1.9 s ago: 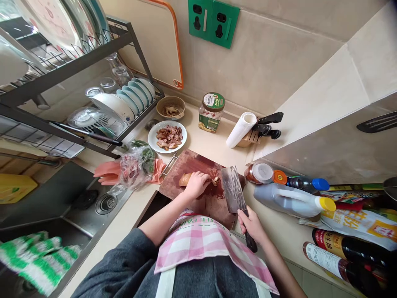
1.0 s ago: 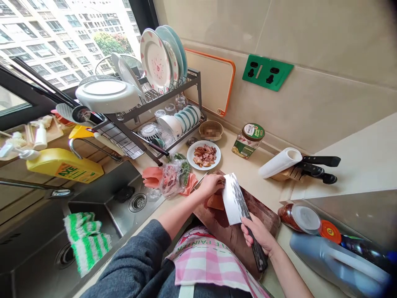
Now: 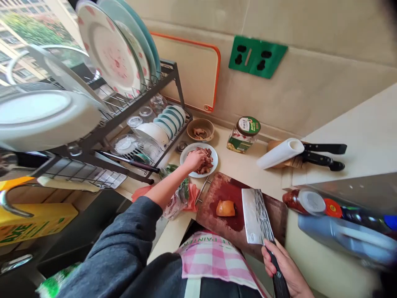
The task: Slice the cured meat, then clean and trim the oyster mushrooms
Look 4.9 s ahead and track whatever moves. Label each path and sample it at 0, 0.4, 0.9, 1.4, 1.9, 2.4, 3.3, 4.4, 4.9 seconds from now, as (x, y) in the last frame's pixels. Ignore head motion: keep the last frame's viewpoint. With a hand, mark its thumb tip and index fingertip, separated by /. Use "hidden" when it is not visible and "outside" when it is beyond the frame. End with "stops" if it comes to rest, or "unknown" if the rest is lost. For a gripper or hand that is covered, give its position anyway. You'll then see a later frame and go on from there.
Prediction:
steel cleaver with black handle: (259, 225) (269, 229) (254, 234) (263, 226) (266, 234) (266, 231) (262, 228) (243, 207) (263, 234)
chunk of cured meat: (226, 209) (228, 208) (233, 207) (243, 214) stops
left hand: (205, 160)/(207, 159) (229, 219)/(233, 202) (235, 219)/(231, 204) (249, 224)/(246, 215) (248, 220)/(247, 213) (248, 220)/(247, 211) (245, 223)/(245, 217) stops
right hand: (262, 239)/(267, 250) (272, 243)/(275, 252) (274, 254)/(273, 257) (279, 251)/(277, 251) (283, 263)/(282, 266) (283, 257)/(279, 257) (279, 254)/(275, 255) (259, 231)/(257, 231) (278, 256)/(276, 259)

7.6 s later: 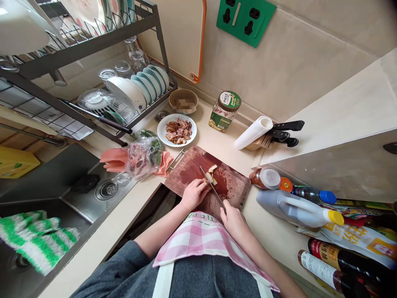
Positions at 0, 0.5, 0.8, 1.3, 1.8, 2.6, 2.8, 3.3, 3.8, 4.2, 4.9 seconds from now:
steel cleaver with black handle: (213, 187) (210, 183) (217, 197) (220, 200) (214, 190) (217, 196) (203, 178) (218, 201) (210, 190) (215, 195) (215, 197)
left hand: (207, 190)/(209, 186) (207, 190)/(207, 188) (207, 191)/(208, 187) (208, 191)/(209, 187) (205, 193)/(207, 189) (206, 191)/(207, 188) (206, 192)/(207, 189) stops
right hand: (225, 210)/(223, 212) (218, 201)/(217, 202) (229, 217)/(227, 219) (228, 217)/(227, 219) (223, 208)/(222, 209) (225, 213)/(224, 214) (213, 199)/(213, 199) (229, 219)/(228, 221) (219, 210)/(218, 211) (224, 212)/(223, 215) (223, 215)/(222, 218)

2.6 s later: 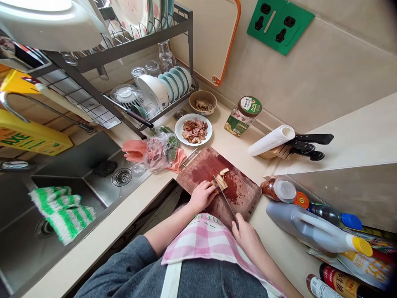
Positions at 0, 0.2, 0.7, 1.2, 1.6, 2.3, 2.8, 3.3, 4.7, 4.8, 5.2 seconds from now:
steel cleaver with black handle: (226, 200) (214, 180) (227, 205) (220, 192) (225, 199) (224, 201) (220, 193) (217, 189) (215, 192) (210, 184) (219, 199)
right hand: (233, 218)/(231, 219) (222, 202)/(222, 202) (237, 225)/(236, 227) (227, 214)/(226, 215) (233, 217)/(231, 220) (231, 221)/(230, 223) (228, 212)/(227, 214) (228, 216)/(227, 217) (224, 214)/(223, 216) (219, 206)/(218, 206) (232, 222)/(231, 225)

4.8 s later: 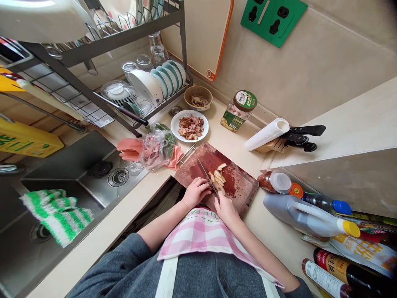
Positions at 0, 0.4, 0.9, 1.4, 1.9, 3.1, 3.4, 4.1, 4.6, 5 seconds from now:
steel cleaver with black handle: (208, 179) (218, 193) (221, 196) (216, 186) (214, 190) (216, 194) (214, 191) (214, 190) (214, 192) (211, 189)
right hand: (218, 200)/(217, 200) (231, 214)/(230, 217) (230, 213)/(228, 215) (225, 204)/(224, 206) (225, 210)/(224, 212) (228, 213)/(227, 215) (226, 209)/(225, 211) stops

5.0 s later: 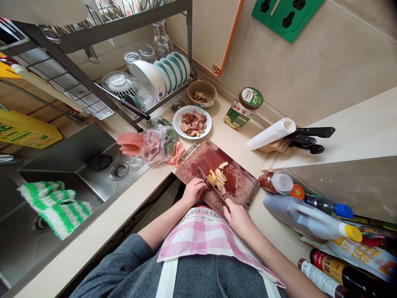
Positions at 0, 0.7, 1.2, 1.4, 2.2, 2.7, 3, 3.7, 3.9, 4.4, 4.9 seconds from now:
steel cleaver with black handle: (212, 188) (204, 175) (212, 187) (213, 188) (211, 185) (211, 174) (239, 178) (243, 212) (234, 208) (224, 194) (231, 188)
bunch of cured meat slices: (219, 177) (219, 177) (219, 177) (219, 177) (219, 177) (219, 177) (219, 177) (223, 179) (224, 183) (223, 178) (232, 172)
left hand: (206, 187)/(209, 188) (206, 186)/(208, 187) (206, 186)/(208, 187) (206, 185)/(208, 187) (206, 184)/(208, 187) (206, 185)/(208, 186) (213, 195)/(215, 188) (222, 185)/(222, 161) (218, 194)/(225, 169) (219, 188)/(222, 167) (230, 182)/(231, 164)
right hand: (226, 207)/(225, 209) (214, 195)/(213, 195) (223, 205)/(222, 207) (225, 207)/(223, 208) (223, 204)/(221, 203) (216, 192)/(215, 193) (242, 194)/(242, 198) (245, 225)/(245, 232) (235, 221)/(234, 228) (222, 204)/(222, 210) (229, 198)/(230, 207)

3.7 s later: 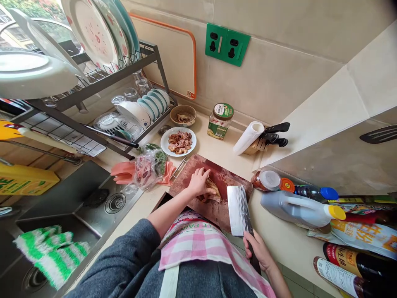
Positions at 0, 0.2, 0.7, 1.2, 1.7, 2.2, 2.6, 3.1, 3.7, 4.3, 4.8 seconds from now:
steel cleaver with black handle: (241, 217) (231, 215) (218, 202) (222, 194) (189, 156) (189, 153) (194, 154) (191, 156) (197, 162) (233, 214) (210, 215)
bunch of cured meat slices: (212, 187) (213, 191) (213, 187) (218, 179) (183, 141) (181, 142) (182, 143) (182, 143) (175, 140) stops
left hand: (215, 194)/(211, 171) (212, 204)/(216, 178) (213, 197)/(212, 176) (220, 190)/(219, 172) (188, 151)/(186, 140) (188, 152)/(191, 143) (186, 148)/(191, 144) (175, 148)/(177, 143) (185, 146)/(186, 148) (194, 196)/(201, 183) (202, 198)/(208, 195)
right hand: (244, 230)/(246, 238) (233, 229)/(235, 237) (217, 212)/(220, 219) (221, 205)/(225, 214) (189, 161)/(193, 163) (187, 157)/(190, 159) (194, 159)/(198, 163) (191, 160)/(194, 162) (195, 167)/(199, 172) (233, 225)/(234, 239) (212, 226)/(214, 237)

